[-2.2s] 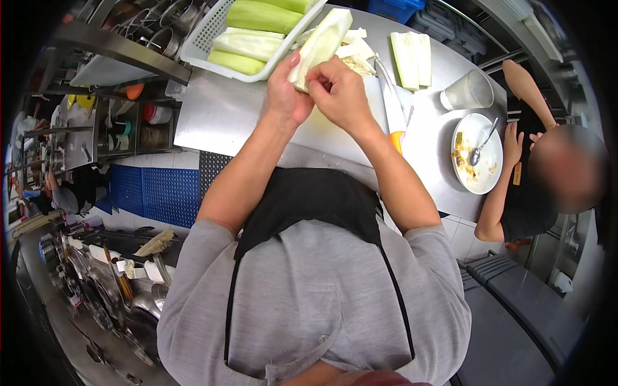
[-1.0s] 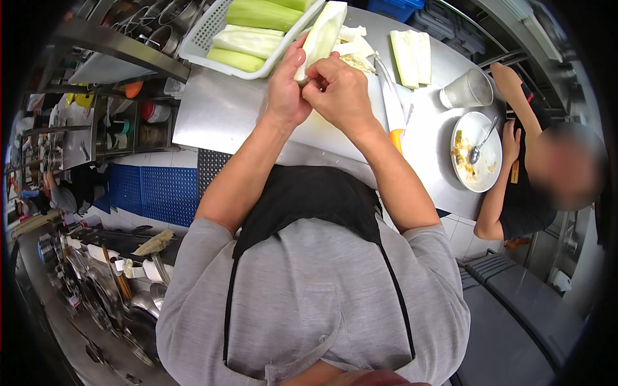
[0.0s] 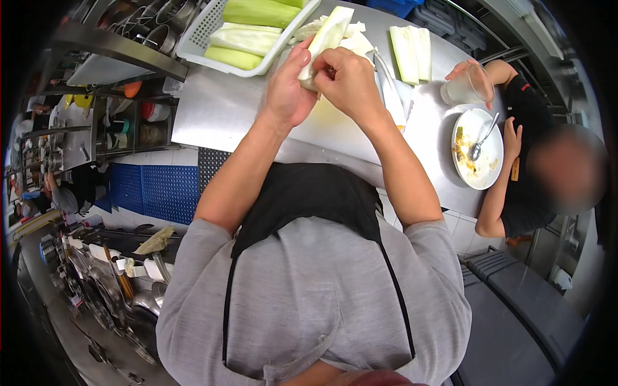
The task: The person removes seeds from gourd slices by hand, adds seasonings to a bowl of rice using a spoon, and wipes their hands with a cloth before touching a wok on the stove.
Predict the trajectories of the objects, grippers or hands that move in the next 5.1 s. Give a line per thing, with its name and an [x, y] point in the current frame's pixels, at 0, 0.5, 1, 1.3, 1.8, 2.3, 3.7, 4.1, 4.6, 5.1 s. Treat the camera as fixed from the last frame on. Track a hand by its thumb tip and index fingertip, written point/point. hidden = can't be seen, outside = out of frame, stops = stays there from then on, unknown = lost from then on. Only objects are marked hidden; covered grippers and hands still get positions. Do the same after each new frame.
pale green gourd slice: [326, 42] [318, 43] [323, 42] [319, 58] [311, 59] [313, 52] [297, 41] [223, 29] [207, 31] [241, 59]
left hand: [306, 52]/[321, 37] [297, 46]/[318, 34] [303, 50]/[318, 35] [303, 62]/[321, 47] [283, 58]/[311, 49] [296, 57]/[305, 41] [273, 44]/[295, 33] [220, 29]/[208, 21] [202, 32]/[179, 26] [225, 40]/[219, 34]
right hand: [320, 72]/[318, 66] [318, 86]/[318, 71] [321, 79]/[318, 72] [335, 60]/[329, 54] [349, 81]/[339, 76] [320, 77]/[319, 72] [323, 98]/[321, 95] [355, 98]/[344, 93] [342, 101]/[335, 98] [350, 85]/[345, 83]

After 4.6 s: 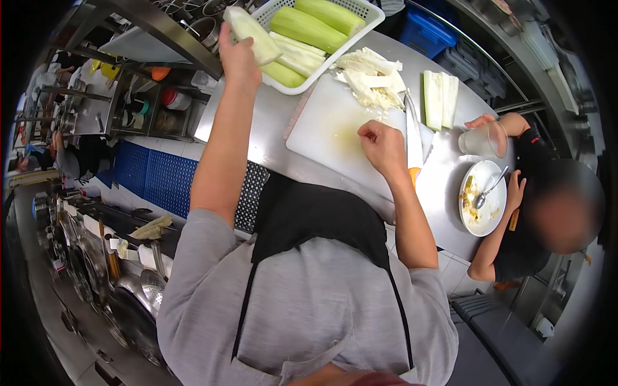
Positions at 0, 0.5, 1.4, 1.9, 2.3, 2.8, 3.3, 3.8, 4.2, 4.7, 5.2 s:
pale green gourd slice: [254, 36] [282, 72] [272, 68] stops
pale green gourd slice: [433, 99] [433, 99] [430, 91] [429, 103] [429, 103] [429, 103] [429, 103] [425, 87] [411, 83] [370, 109] [362, 114]
left hand: [252, 36]/[229, 23] [273, 51]/[268, 43] [324, 147]/[326, 139] [337, 181]/[335, 175] [351, 194]/[343, 183] [352, 171]/[351, 168] [344, 118]/[347, 113] [370, 115]/[371, 109] [374, 98]/[376, 89] [359, 80]/[385, 89] [362, 88]/[373, 90]
right hand: [371, 136]/[365, 132] [381, 122]/[376, 120] [433, 110]/[437, 107] [407, 149]/[412, 148] [402, 171]/[413, 166] [394, 162]/[390, 156] [376, 112]/[370, 107] [425, 103]/[435, 94] [408, 104]/[427, 87] [386, 86]/[391, 71] [377, 82]/[379, 77]

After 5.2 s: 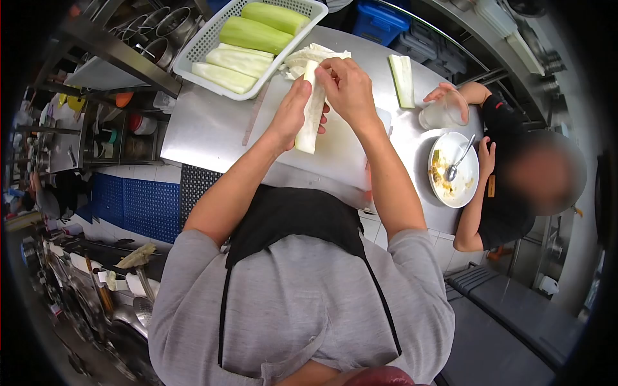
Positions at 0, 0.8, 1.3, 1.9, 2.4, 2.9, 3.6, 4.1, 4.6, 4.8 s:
pale green gourd slice: [311, 106] [302, 95] [310, 92] [309, 89] [314, 94] [312, 86] [318, 76] [321, 68] stops
left hand: [307, 81]/[320, 82] [293, 75]/[309, 78] [310, 72]/[313, 66] [301, 72]/[307, 70] [315, 80]/[317, 70] [305, 72]/[314, 72] [309, 68]/[316, 69] [309, 68]/[316, 58] stops
right hand: [322, 73]/[323, 68] [317, 86]/[319, 88] [325, 63]/[323, 61] [315, 95]/[314, 96] [330, 67]/[330, 65] [318, 93]/[318, 91] [314, 90]/[315, 93] [315, 79]/[315, 82] [315, 79]/[317, 76] [325, 71]/[327, 69]

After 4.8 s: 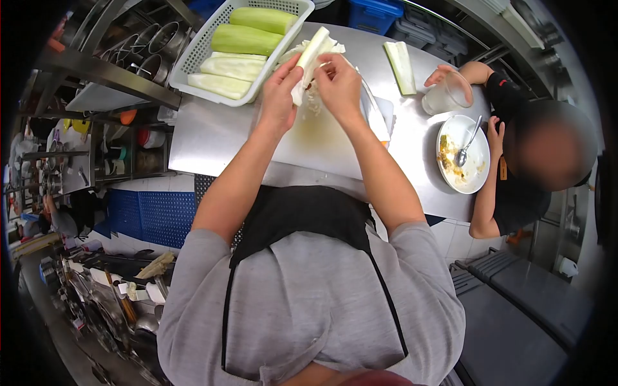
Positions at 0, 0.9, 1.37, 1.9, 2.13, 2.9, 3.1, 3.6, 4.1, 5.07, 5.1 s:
pale green gourd slice: [308, 64] [314, 52] [300, 51] [298, 49] [293, 55] [308, 63] [308, 70] [309, 84] [311, 87] [305, 90] [305, 90]
left hand: [300, 67]/[303, 56] [292, 56]/[303, 47] [278, 55]/[294, 49] [276, 53]/[295, 46] [274, 62]/[284, 46] [300, 70]/[310, 35] [302, 69]/[308, 38] [306, 61]/[316, 45] [308, 67]/[319, 53] [301, 65]/[311, 54] [301, 66]/[311, 54]
right hand: [317, 67]/[319, 64] [301, 79]/[303, 83] [317, 93]/[316, 94] [309, 79]/[310, 78] [326, 71]/[324, 68] [319, 38]/[326, 20] [322, 42]/[326, 25] [321, 46]/[322, 42] [321, 54]/[323, 54] [312, 64]/[313, 64] [312, 65]/[313, 66]

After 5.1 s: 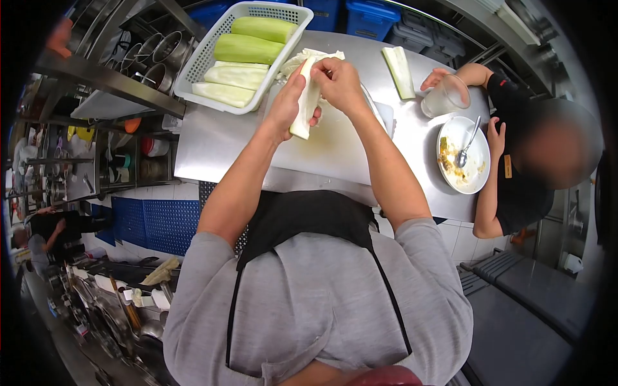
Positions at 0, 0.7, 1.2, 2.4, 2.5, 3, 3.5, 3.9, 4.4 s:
pale green gourd slice: [307, 97] [298, 100] [299, 94] [305, 91] [305, 91] [305, 95] [307, 94] [304, 90] [312, 81]
left hand: [302, 74]/[312, 62] [300, 83]/[306, 76] [296, 93]/[305, 77] [298, 91]/[306, 77] [296, 92]/[304, 78] [298, 96]/[307, 81] [293, 92]/[303, 80] [293, 86]/[302, 73] [301, 81]/[309, 75]
right hand: [313, 73]/[314, 73] [308, 95]/[311, 93] [314, 74]/[314, 74] [326, 63]/[329, 58] [330, 62]/[330, 59] [330, 66]/[331, 62] [324, 67]/[326, 63] [308, 80]/[311, 81] [314, 76]/[316, 75]

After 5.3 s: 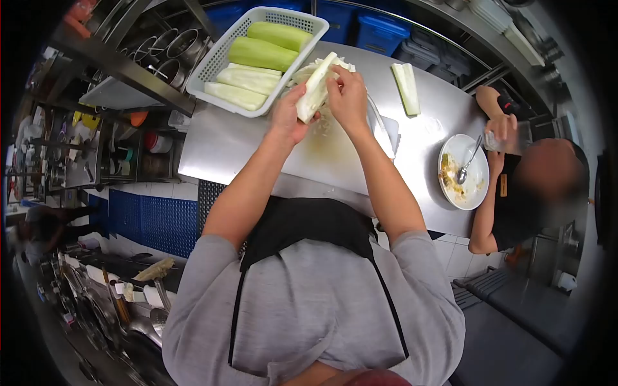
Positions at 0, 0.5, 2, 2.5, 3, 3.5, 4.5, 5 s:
pale green gourd slice: [316, 88] [317, 83] [329, 73] [330, 74] [320, 69] [318, 76] [311, 89] [300, 106]
left hand: [302, 86]/[312, 81] [304, 83]/[313, 73] [304, 80]/[314, 70] [306, 79]/[316, 67] [296, 70]/[310, 61] [303, 80]/[306, 68] [307, 102]/[303, 81] [290, 116]/[291, 95]
right hand: [330, 79]/[334, 68] [323, 81]/[325, 81] [301, 109]/[307, 111] [309, 109]/[312, 110] [313, 117]/[313, 115] [313, 112]/[314, 112] [331, 72]/[338, 58] [342, 77]/[339, 74]

